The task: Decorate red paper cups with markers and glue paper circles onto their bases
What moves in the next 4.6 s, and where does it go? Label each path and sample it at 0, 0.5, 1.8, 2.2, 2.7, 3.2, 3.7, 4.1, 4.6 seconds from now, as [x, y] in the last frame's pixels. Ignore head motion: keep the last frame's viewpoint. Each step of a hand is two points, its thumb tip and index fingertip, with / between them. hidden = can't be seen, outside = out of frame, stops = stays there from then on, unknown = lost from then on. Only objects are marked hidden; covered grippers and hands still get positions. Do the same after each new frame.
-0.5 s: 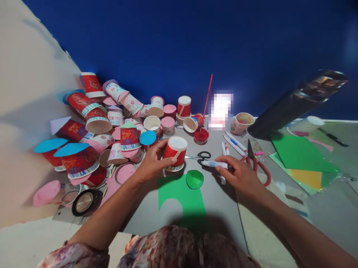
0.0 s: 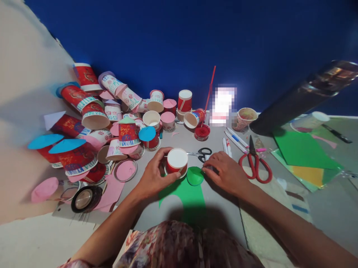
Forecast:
red paper cup: [177, 163] [190, 174] [188, 180] [187, 180] [188, 181] [192, 182] hidden hidden hidden
green paper circle cone: [195, 176] [200, 155] [192, 172] stops
white and blue glue pen: [212, 164] [206, 168] stops
left hand: [180, 173]/[175, 153] [190, 186]/[191, 164] [193, 184]/[191, 161] [194, 184]/[192, 162] [187, 181]/[189, 163] [191, 180]/[190, 163] stops
right hand: [204, 167]/[204, 168] [210, 152]/[210, 157] [202, 184]/[200, 182] [193, 176]/[190, 162] [193, 179]/[190, 166] [201, 172]/[199, 159] [196, 180]/[196, 166] stops

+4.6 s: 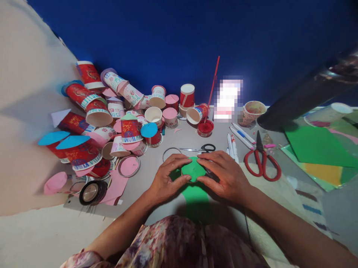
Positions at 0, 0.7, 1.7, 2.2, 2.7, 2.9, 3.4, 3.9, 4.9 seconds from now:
red paper cup: hidden hidden hidden [194, 169] [193, 166] [196, 166] [198, 166] [197, 162] [191, 168]
green paper circle cone: [194, 170] [193, 168] [194, 169] [185, 163] [183, 157] [182, 155] [186, 153] [179, 159] [175, 168]
left hand: [192, 177]/[193, 162] [192, 177]/[191, 157] [191, 179]/[194, 157] [193, 176]/[178, 144] [195, 173]/[175, 144] [190, 171]/[174, 144] [180, 164]/[180, 162] [164, 158]/[171, 141] [174, 150]/[186, 147]
right hand: [197, 177]/[196, 162] [193, 178]/[192, 157] [195, 179]/[196, 155] [213, 157]/[208, 153] [204, 161]/[205, 174] [207, 162]/[209, 175] [208, 161]/[208, 170] [205, 166]/[208, 180] [202, 175]/[207, 189]

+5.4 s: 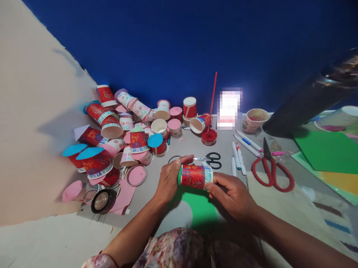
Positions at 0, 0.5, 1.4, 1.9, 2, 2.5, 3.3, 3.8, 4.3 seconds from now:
red paper cup: [195, 176] [199, 170] [199, 172] [199, 172] [199, 172] [204, 170] [206, 178] [203, 180] hidden
green paper circle cone: [180, 176] [182, 163] [184, 162] [184, 162] [184, 162] [186, 171] [192, 183] [194, 184] [199, 180]
left hand: [180, 158]/[193, 158] [176, 158]/[187, 154] [186, 164]/[187, 154] [187, 164]/[187, 154] [187, 165]/[188, 155] [183, 161]/[187, 157] [186, 173]/[184, 174] [189, 173]/[184, 177] [194, 170]/[188, 176]
right hand: [207, 182]/[213, 196] [206, 185]/[209, 192] [206, 188]/[206, 193] [207, 188]/[206, 192] [207, 187]/[206, 191] [214, 169]/[220, 185] [212, 167]/[222, 181] [205, 174]/[204, 177] [206, 179]/[217, 196]

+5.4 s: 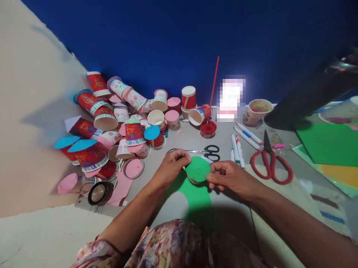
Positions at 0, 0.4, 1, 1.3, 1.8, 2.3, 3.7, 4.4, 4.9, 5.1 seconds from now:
left hand: [194, 159]/[189, 162] [196, 157]/[190, 161] [194, 159]/[190, 162] [195, 157]/[191, 161] [200, 176]/[196, 159] [200, 179]/[199, 158] [201, 177]/[197, 154] stops
right hand: [203, 180]/[213, 182] [201, 179]/[213, 183] [201, 179]/[213, 183] [201, 179]/[212, 183] [202, 180]/[211, 183] [204, 175]/[207, 178] [194, 155]/[205, 161] [201, 160]/[211, 171] [205, 168]/[210, 176] [203, 176]/[211, 180]

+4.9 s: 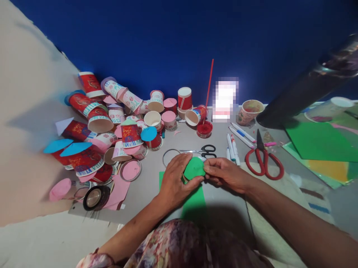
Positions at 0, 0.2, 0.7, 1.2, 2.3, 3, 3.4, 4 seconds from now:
left hand: [201, 176]/[193, 156] [201, 177]/[194, 156] [203, 180]/[193, 154] [188, 174]/[188, 156] [190, 166]/[185, 155] [189, 173]/[185, 158] [185, 165]/[180, 173] [187, 168]/[183, 176]
right hand: [204, 168]/[208, 176] [201, 175]/[209, 179] [208, 161]/[201, 155] [202, 170]/[193, 157] [195, 182]/[192, 160] [194, 181]/[194, 158] [194, 183]/[194, 157] [196, 182]/[192, 160]

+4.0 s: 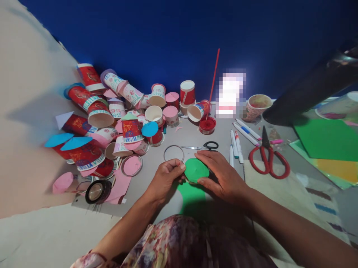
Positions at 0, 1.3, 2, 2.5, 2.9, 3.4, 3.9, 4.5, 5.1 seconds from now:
red paper cup: [195, 180] [195, 178] [195, 177] [196, 175] [196, 176] [194, 175] [193, 175] [192, 174] [189, 166]
green paper circle cone: [196, 170] [195, 167] [195, 165] [196, 164] [196, 165] [194, 164] [195, 164] [195, 164] [177, 151]
left hand: [189, 165]/[184, 173] [187, 166]/[182, 174] [188, 169]/[184, 177] [191, 172]/[185, 177] [193, 172]/[195, 153] [194, 171]/[192, 153] [195, 171]/[192, 153] [197, 177]/[184, 147] [187, 168]/[175, 145]
right hand: [197, 179]/[194, 156] [204, 164]/[210, 177] [203, 167]/[208, 177] [205, 157]/[211, 169] [202, 175]/[209, 180] [197, 176]/[204, 186] [198, 175]/[207, 183] [201, 167]/[208, 178] [205, 166]/[205, 167]

